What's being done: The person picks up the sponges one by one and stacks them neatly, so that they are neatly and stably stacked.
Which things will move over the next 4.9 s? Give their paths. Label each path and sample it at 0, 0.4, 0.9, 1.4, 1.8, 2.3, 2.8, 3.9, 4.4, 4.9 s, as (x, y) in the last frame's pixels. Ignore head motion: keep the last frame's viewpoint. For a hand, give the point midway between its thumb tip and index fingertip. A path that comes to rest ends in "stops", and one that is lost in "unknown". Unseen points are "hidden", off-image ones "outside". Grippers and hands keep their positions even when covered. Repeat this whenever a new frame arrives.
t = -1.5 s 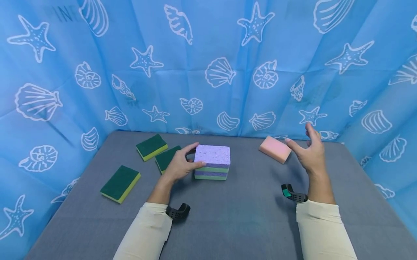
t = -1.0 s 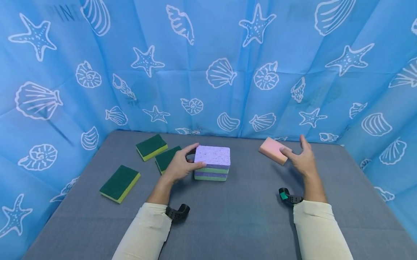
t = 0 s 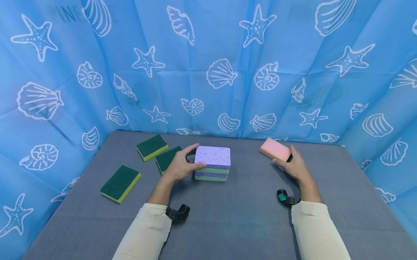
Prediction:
pink sponge: (275, 151) (275, 151) (279, 148) (280, 142) (276, 139) (269, 138) (260, 138) (225, 142) hidden hidden
right hand: (288, 152) (289, 154) (292, 150) (294, 143) (291, 140) (284, 139) (274, 139) (239, 143) unknown

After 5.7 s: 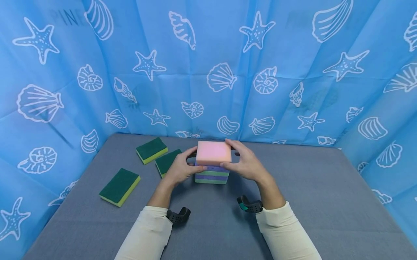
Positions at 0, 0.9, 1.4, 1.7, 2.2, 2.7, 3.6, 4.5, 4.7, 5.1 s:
pink sponge: (214, 153) (214, 154) (217, 155) (222, 157) stops
green and yellow sponge: (120, 187) (120, 187) (120, 187) (120, 187) (120, 187) (120, 187) (122, 186) (128, 175) (132, 174) (143, 165)
left hand: (207, 156) (207, 156) (206, 156) (197, 154) (144, 156) (118, 176) (116, 189) (121, 179) (125, 177) (135, 168)

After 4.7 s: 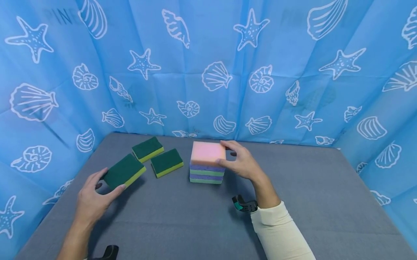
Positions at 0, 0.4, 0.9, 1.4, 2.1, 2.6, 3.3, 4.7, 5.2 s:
green and yellow sponge: (124, 173) (134, 164) (154, 156) (172, 153) (197, 144) (206, 146) (210, 148) stops
left hand: (119, 176) (128, 167) (149, 158) (169, 152) (193, 143) (202, 143) stops
right hand: (222, 151) (222, 151) (222, 151) (222, 151) (223, 152) (222, 152) (224, 148) (225, 142) (224, 144)

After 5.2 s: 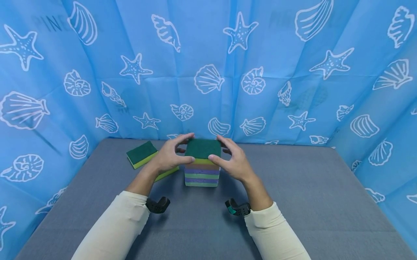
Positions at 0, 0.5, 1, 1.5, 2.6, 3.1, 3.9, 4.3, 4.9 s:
green and yellow sponge: (167, 172) (167, 172) (167, 172) (167, 172) (158, 166) (158, 165) (152, 159) (147, 155) (156, 144)
left hand: (199, 145) (176, 141) (150, 145) (150, 155) (154, 167) (154, 167) (149, 161) (145, 156) (152, 146)

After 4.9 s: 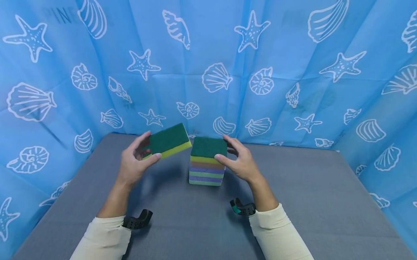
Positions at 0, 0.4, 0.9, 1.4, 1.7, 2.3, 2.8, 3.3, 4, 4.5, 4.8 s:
green and yellow sponge: (170, 142) (176, 139) (189, 137) (201, 139) (205, 141) (208, 142) stops
left hand: (159, 143) (165, 139) (178, 136) (188, 137) (195, 138) (199, 138) (200, 139) (201, 138) (200, 139) (201, 138) (197, 137)
right hand: (224, 145) (223, 145) (224, 146) (224, 147) (224, 147) (226, 145) (225, 146) (225, 146) (230, 137) (226, 138) (226, 139)

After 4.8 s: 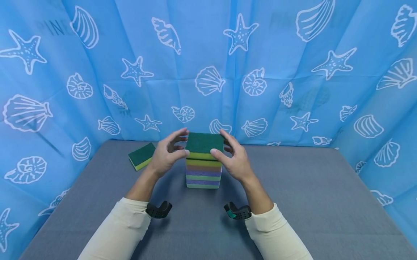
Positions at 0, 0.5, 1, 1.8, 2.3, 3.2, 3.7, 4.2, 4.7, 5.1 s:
green and yellow sponge: (143, 156) (143, 156) (143, 156) (143, 156) (141, 154) (139, 151) (131, 146) hidden hidden (142, 140)
left hand: (191, 139) (170, 137) (148, 139) (140, 152) (141, 156) (138, 153) (137, 148) (141, 143) (145, 139) (157, 134)

